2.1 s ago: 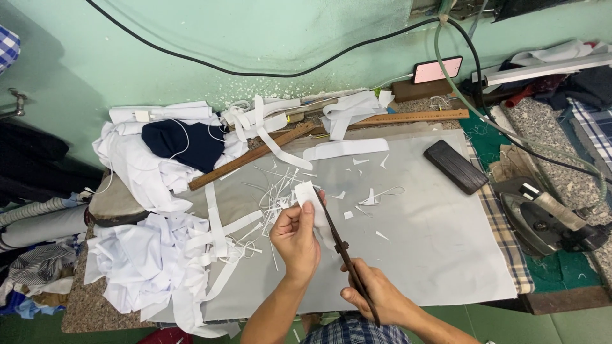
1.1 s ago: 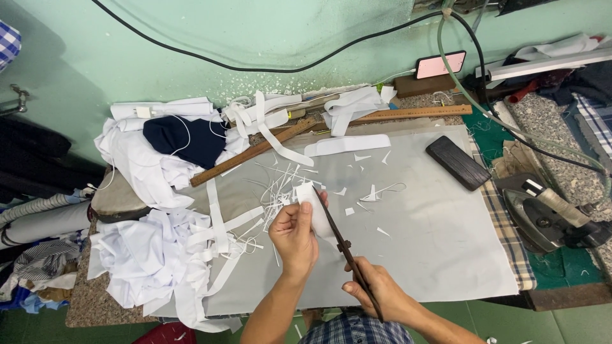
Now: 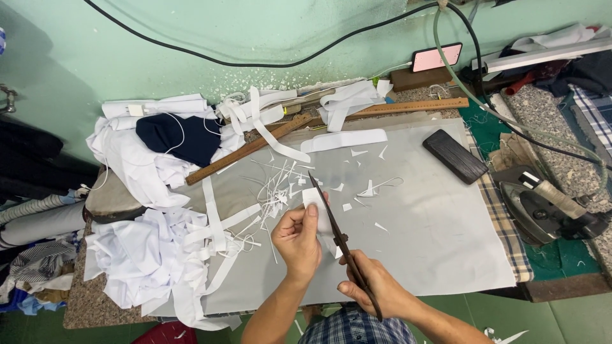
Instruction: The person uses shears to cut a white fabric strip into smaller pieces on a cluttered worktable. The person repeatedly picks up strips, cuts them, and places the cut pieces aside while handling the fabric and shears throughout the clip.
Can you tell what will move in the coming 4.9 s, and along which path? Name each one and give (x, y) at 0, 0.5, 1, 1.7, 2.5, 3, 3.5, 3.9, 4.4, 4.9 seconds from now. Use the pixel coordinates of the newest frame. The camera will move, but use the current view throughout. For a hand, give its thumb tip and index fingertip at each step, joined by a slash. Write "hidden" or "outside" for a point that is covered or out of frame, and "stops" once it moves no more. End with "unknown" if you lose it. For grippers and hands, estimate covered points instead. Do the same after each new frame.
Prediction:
folded white fabric strip: (320, 216) (319, 217) (320, 217) (322, 217) (325, 222) (325, 225) (325, 225) (324, 225) (322, 226) (320, 229)
right hand: (339, 285)/(340, 268) (338, 289)/(337, 267) (338, 284)/(340, 269) (341, 292)/(335, 256) (337, 286)/(339, 267) (339, 284)/(343, 269) (343, 283)/(347, 269) (345, 284)/(350, 269) stops

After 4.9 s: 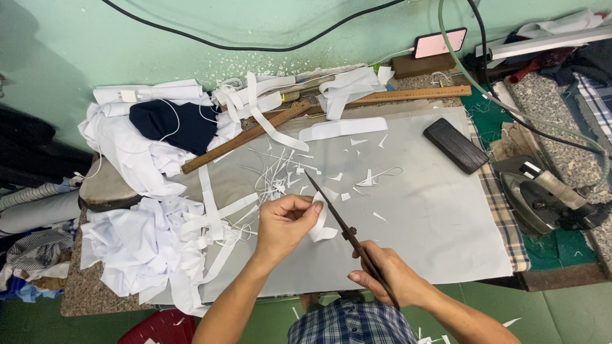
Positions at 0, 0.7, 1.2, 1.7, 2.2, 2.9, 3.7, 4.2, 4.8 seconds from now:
large dark metal shears: (349, 233) (349, 234) (348, 235) (349, 236) (409, 182) (299, 98) (371, 219) (368, 216) (356, 222)
folded white fabric strip: (319, 220) (314, 222) (312, 224) (311, 225) (347, 213) (325, 196) (312, 224) (316, 227) (316, 229)
left hand: (320, 206)/(317, 214) (318, 207)/(311, 215) (317, 207)/(309, 216) (317, 208)/(310, 217) (351, 194)/(353, 191) (358, 244)/(366, 247) (332, 256)/(322, 232) (341, 263)/(334, 235) (340, 275)/(334, 245)
right hand: (350, 274)/(353, 262) (352, 274)/(355, 264) (353, 275)/(356, 265) (355, 275)/(359, 267) (371, 229)/(386, 208) (291, 138)/(302, 112) (368, 243)/(381, 237) (366, 244)/(379, 235) (352, 250)/(366, 244)

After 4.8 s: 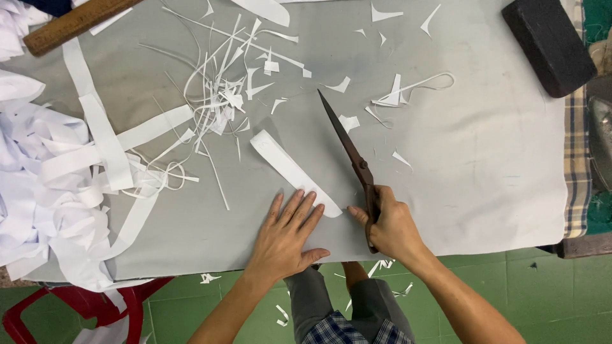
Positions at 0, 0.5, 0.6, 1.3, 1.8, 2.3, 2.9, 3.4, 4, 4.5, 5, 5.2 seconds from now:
large dark metal shears: (361, 166) (377, 234) (389, 261) (381, 274) (379, 268) (380, 267) (380, 268) (379, 263) stops
right hand: (351, 211)/(371, 198) (385, 285)/(384, 263) (399, 314)/(396, 290) (388, 321)/(384, 310) (384, 312)/(382, 301) (386, 312)/(384, 298) (384, 312)/(383, 305) (386, 306)/(391, 312) (387, 306)/(391, 306) (388, 303)/(396, 316) (388, 302)/(401, 313) (391, 302)/(393, 305)

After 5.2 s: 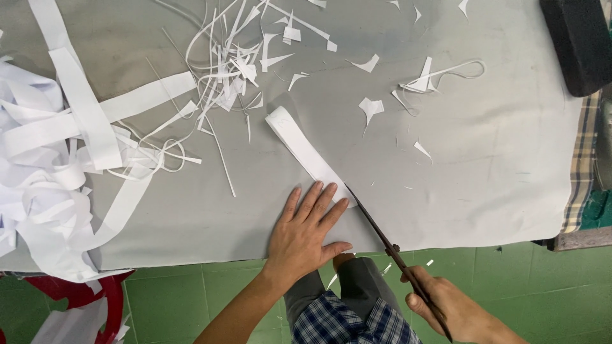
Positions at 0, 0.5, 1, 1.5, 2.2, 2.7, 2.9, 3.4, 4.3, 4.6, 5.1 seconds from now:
large dark metal shears: (392, 250) (391, 250) (402, 239) (366, 153) (365, 154) (365, 153) (364, 153) (369, 152) (367, 153) (371, 166) (403, 279)
left hand: (354, 246)/(348, 197) (354, 246)/(348, 196) (353, 246)/(343, 196) (347, 238)/(347, 192) (335, 222)/(330, 176) (337, 223)/(329, 176) (350, 249)/(345, 202) stops
right hand: (405, 294)/(402, 295) (401, 295)/(411, 302) (410, 292)/(404, 275) (348, 204)/(376, 186) (347, 203)/(377, 186) (347, 203)/(377, 186) (347, 203)/(376, 185) (352, 199)/(377, 186) (349, 203)/(377, 186) (363, 219)/(380, 201) (415, 330)/(406, 308)

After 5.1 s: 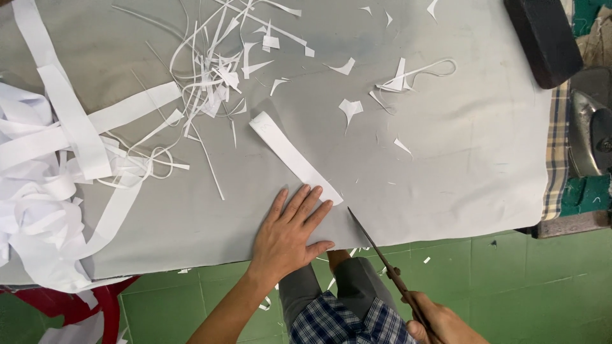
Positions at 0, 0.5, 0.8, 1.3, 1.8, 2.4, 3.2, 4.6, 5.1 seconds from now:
large dark metal shears: (393, 273) (379, 259) (378, 258) (378, 259) (381, 258) (377, 254) (380, 249) stops
right hand: (406, 321)/(398, 302) (390, 304)/(379, 295) (386, 303)/(380, 295) (387, 301)/(380, 289) (392, 299)/(388, 301) (387, 295)/(380, 289) (394, 292)/(387, 286) (392, 292)/(388, 287) (394, 289)/(392, 286)

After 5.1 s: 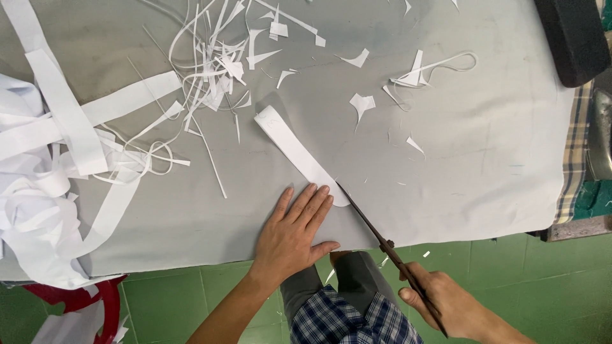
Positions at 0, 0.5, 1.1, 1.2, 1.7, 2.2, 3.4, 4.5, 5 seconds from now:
large dark metal shears: (387, 246) (386, 243) (391, 267) (390, 265) (385, 258) (385, 257) (410, 226) (385, 274) (372, 259)
folded white fabric strip: (300, 156) (300, 156) (300, 156) (300, 156) (300, 156) (300, 156) (282, 152) (299, 163) (297, 161)
left hand: (341, 243)/(331, 195) (341, 244)/(331, 194) (341, 242)/(338, 199) (341, 241)/(338, 198) (341, 242)/(339, 199) (341, 242)/(338, 199) (333, 192)/(321, 186) (343, 244)/(329, 194) (341, 244)/(328, 194)
right hand: (401, 292)/(399, 287) (402, 291)/(396, 280) (407, 312)/(389, 301) (403, 309)/(390, 304) (392, 302)/(386, 295) (392, 302)/(394, 301) (412, 273)/(407, 263) (403, 316)/(392, 312) (379, 303)/(371, 294)

